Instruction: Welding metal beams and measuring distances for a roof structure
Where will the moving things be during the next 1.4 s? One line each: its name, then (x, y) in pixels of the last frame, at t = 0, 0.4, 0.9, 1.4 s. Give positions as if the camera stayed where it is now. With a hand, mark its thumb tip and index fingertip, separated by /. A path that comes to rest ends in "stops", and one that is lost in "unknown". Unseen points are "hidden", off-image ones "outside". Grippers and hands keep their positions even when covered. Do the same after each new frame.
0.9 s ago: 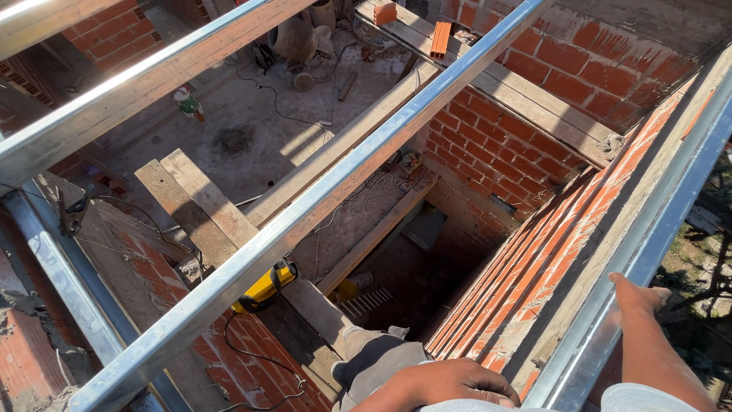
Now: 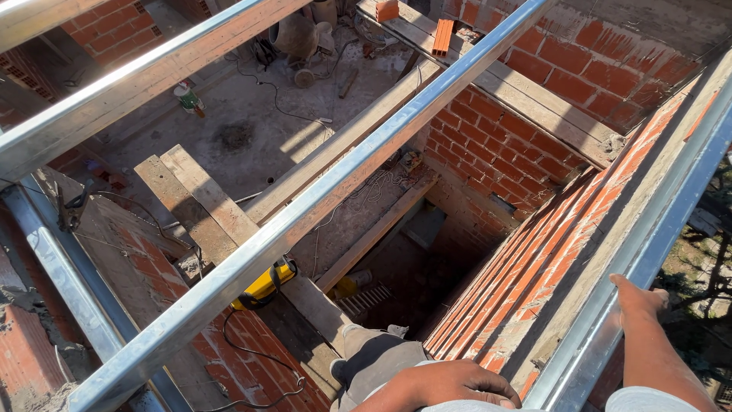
left hand: (509, 400)/(520, 406) (507, 402)/(519, 407) (505, 404)/(517, 407) (492, 399)/(506, 391)

